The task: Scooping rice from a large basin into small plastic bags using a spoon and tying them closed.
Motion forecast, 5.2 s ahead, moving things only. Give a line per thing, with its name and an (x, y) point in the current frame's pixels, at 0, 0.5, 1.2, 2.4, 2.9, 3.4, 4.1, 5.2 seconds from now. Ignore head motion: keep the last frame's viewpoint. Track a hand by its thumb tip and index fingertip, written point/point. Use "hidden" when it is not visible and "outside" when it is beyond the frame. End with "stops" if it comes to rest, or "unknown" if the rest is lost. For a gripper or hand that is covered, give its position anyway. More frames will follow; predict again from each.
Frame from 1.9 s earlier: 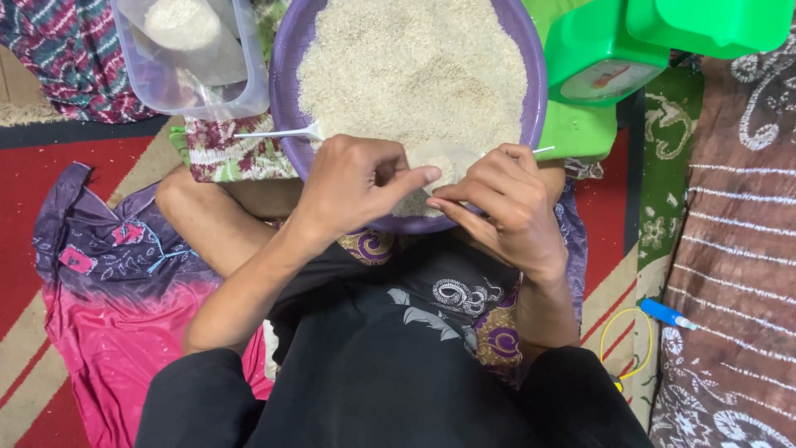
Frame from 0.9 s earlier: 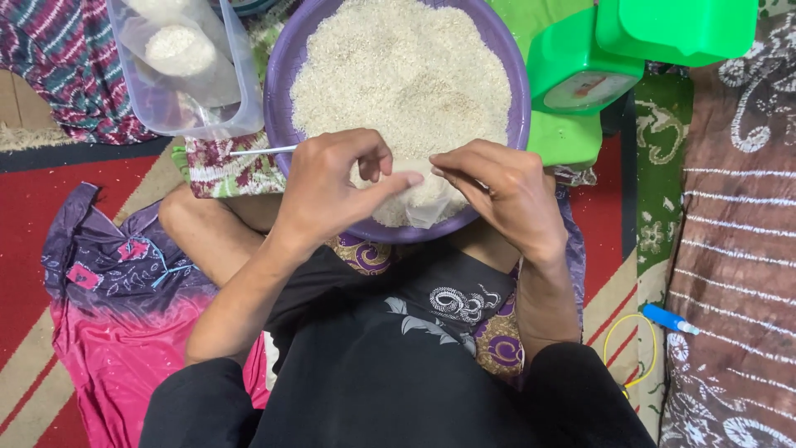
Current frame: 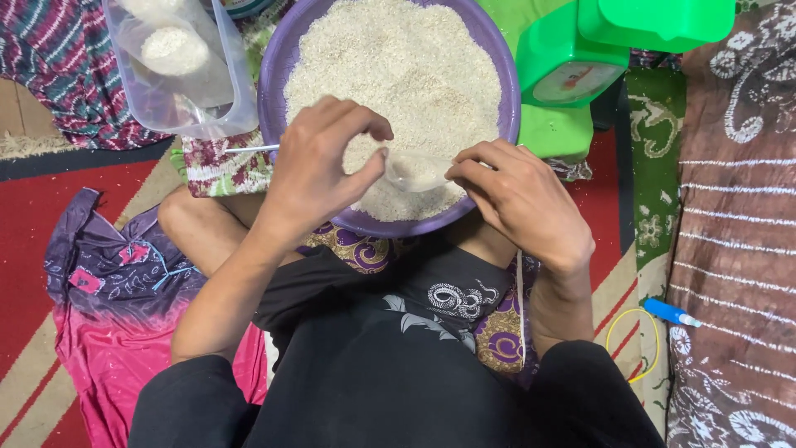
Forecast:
small clear plastic bag of rice: (415, 172) (421, 172) (425, 175) (422, 168) (425, 169) (423, 171) (416, 204) (381, 184)
white plastic spoon: (478, 150) (478, 150) (478, 150) (478, 150) (478, 150) (478, 150) (478, 150) (509, 145)
left hand: (382, 147)/(385, 138) (383, 170)/(383, 162) (394, 169)/(383, 173) (386, 176)/(383, 168) (391, 173)/(385, 157) (406, 207)/(416, 134) (421, 219)/(412, 164) (405, 185)/(378, 150)
right hand: (465, 182)/(463, 186) (471, 189)/(452, 170) (461, 184)/(460, 173) (451, 182)/(463, 174) (471, 186)/(460, 170) (472, 190)/(461, 173) (425, 204)/(421, 176) (508, 152)/(494, 154)

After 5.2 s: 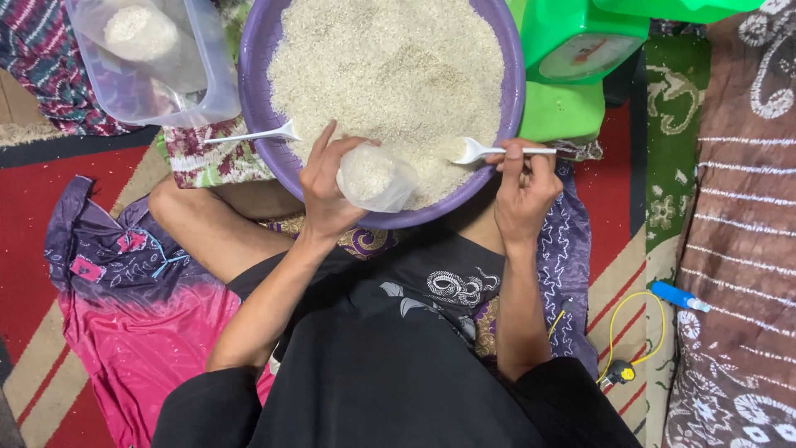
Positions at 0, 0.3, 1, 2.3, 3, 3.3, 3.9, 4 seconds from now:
small clear plastic bag of rice: (373, 178) (384, 174) (374, 168) (367, 157) (397, 182) (405, 183) (357, 178) (333, 167)
white plastic spoon: (502, 151) (511, 148) (545, 161) (535, 154) (527, 140) (509, 174) (487, 148) (495, 145)
left hand: (399, 178)/(369, 142) (402, 183)/(371, 144) (415, 194)/(384, 144) (408, 194)/(372, 135) (419, 206)/(390, 160) (427, 202)/(400, 159) (404, 201)/(367, 155) (388, 189)/(345, 144)
right hand: (512, 142)/(497, 144) (534, 142)/(515, 142) (575, 175)/(551, 157) (556, 169)/(539, 149) (559, 139)/(536, 135) (534, 174)/(508, 167) (493, 142)/(480, 144) (509, 139)/(492, 139)

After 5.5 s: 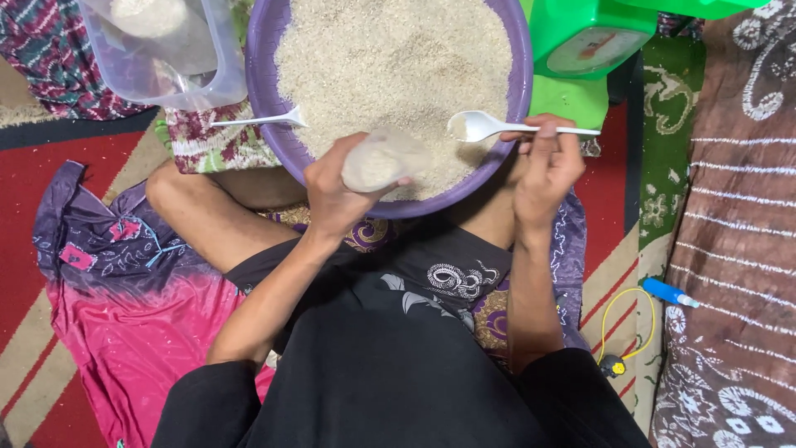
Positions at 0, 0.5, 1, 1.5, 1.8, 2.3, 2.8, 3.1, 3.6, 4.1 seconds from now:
small clear plastic bag of rice: (379, 163) (391, 162) (352, 161) (396, 165) (392, 160) (358, 167) (392, 166) (388, 167) (349, 162) (396, 170)
white plastic spoon: (521, 127) (514, 164) (482, 132) (537, 141) (513, 160) (482, 133) (530, 140) (523, 148) (481, 130) (541, 132)
left hand: (406, 177)/(372, 135) (418, 183)/(387, 137) (396, 177)/(354, 134) (417, 190)/(389, 146) (416, 185)/(387, 141) (398, 177)/(359, 136) (421, 196)/(392, 147) (421, 193)/(389, 144) (396, 180)/(354, 134) (422, 205)/(398, 151)
right hand: (551, 126)/(526, 126) (540, 180)/(515, 165) (494, 126)/(474, 129) (580, 138)/(540, 133) (539, 183)/(515, 159) (494, 127)/(474, 131) (574, 135)/(532, 131) (561, 157)/(521, 144) (493, 123)/(475, 127) (589, 131)/(544, 126)

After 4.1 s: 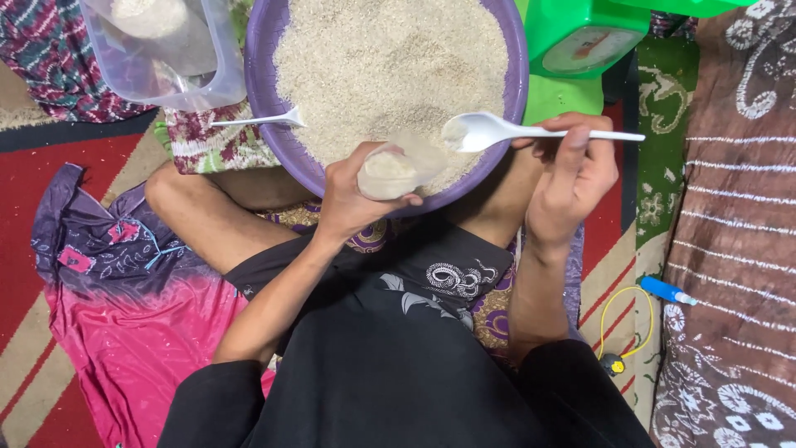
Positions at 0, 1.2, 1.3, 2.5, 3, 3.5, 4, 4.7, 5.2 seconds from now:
small clear plastic bag of rice: (396, 169) (358, 155) (376, 161) (308, 142) (400, 171) (306, 147) (286, 148) (397, 172) (341, 156)
white plastic spoon: (540, 132) (510, 128) (521, 124) (499, 134) (524, 146) (502, 129) (485, 127) (477, 154) (483, 135)
left hand: (421, 204)/(398, 151) (395, 171)/(354, 128) (404, 179)/(369, 137) (358, 152)/(308, 119) (419, 193)/(395, 153) (358, 159)/(305, 124) (356, 157)/(295, 128) (421, 195)/(393, 145) (384, 169)/(337, 128)
right hand: (586, 130)/(543, 126) (540, 120)/(510, 124) (557, 118)/(524, 121) (512, 128)/(490, 130) (569, 146)/(534, 139) (521, 132)/(499, 126) (510, 122)/(487, 123) (495, 154)/(472, 147) (500, 132)/(480, 132)

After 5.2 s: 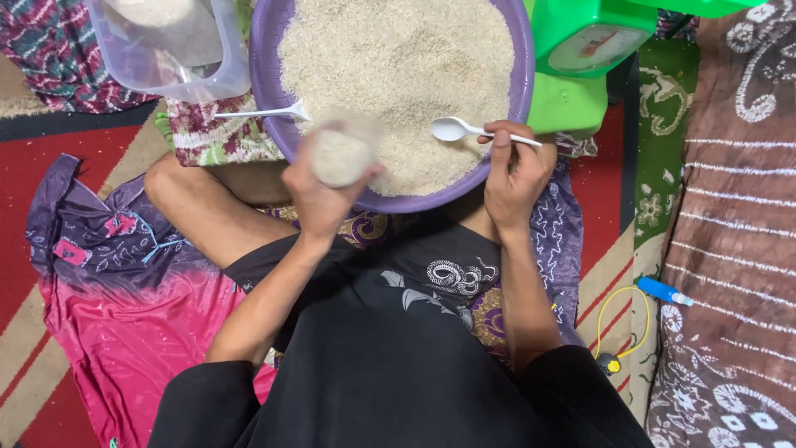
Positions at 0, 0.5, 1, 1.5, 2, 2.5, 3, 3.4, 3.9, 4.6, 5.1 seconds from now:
small clear plastic bag of rice: (342, 153) (354, 159) (381, 164) (358, 156) (337, 152) (386, 167) (320, 150) (332, 151) (396, 175) (325, 150) (366, 172)
white plastic spoon: (485, 133) (476, 128) (516, 126) (545, 140) (479, 129) (514, 138) (504, 132) (482, 132) (510, 141) (472, 134) (494, 126)
left hand: (386, 166)/(339, 124) (397, 181)/(351, 136) (406, 186)/(378, 140) (405, 174)/(366, 130) (379, 169)/(337, 129) (412, 184)/(384, 142) (370, 160)/(307, 127) (381, 158)/(333, 121) (418, 195)/(395, 155) (362, 166)/(317, 132) (394, 191)/(363, 148)
right hand: (503, 131)/(482, 130) (491, 123)/(473, 126) (554, 119)/(520, 120) (594, 157)/(556, 134) (492, 122)/(472, 127) (557, 132)/(516, 127) (517, 132)/(496, 128) (501, 126)/(481, 132) (542, 134)/(504, 135) (479, 126)/(464, 134) (521, 115)/(493, 122)

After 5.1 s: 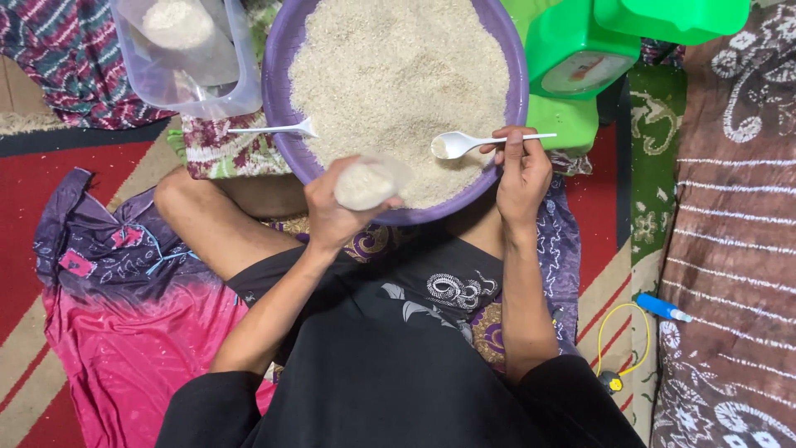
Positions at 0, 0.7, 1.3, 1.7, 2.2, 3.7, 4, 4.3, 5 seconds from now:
small clear plastic bag of rice: (369, 183) (398, 183) (328, 162) (358, 170) (399, 187) (326, 174) (361, 199) (316, 175) (353, 190)
white plastic spoon: (491, 141) (491, 163) (474, 164) (493, 155) (474, 173) (489, 148) (443, 164) (457, 142) (460, 163)
left hand: (396, 201)/(367, 160) (420, 204)/(398, 165) (374, 173)/(333, 139) (392, 187)/(358, 148) (420, 205)/(396, 167) (361, 186)/(327, 152) (389, 212)/(364, 174) (360, 183)/(317, 149) (395, 203)/(366, 167)
right hand: (516, 130)/(491, 137) (523, 161)/(488, 157) (483, 156)/(468, 163) (517, 145)/(490, 153) (497, 168)/(469, 167) (499, 140)/(489, 144) (438, 161)/(433, 158) (459, 139)/(451, 136) (458, 162)/(454, 160)

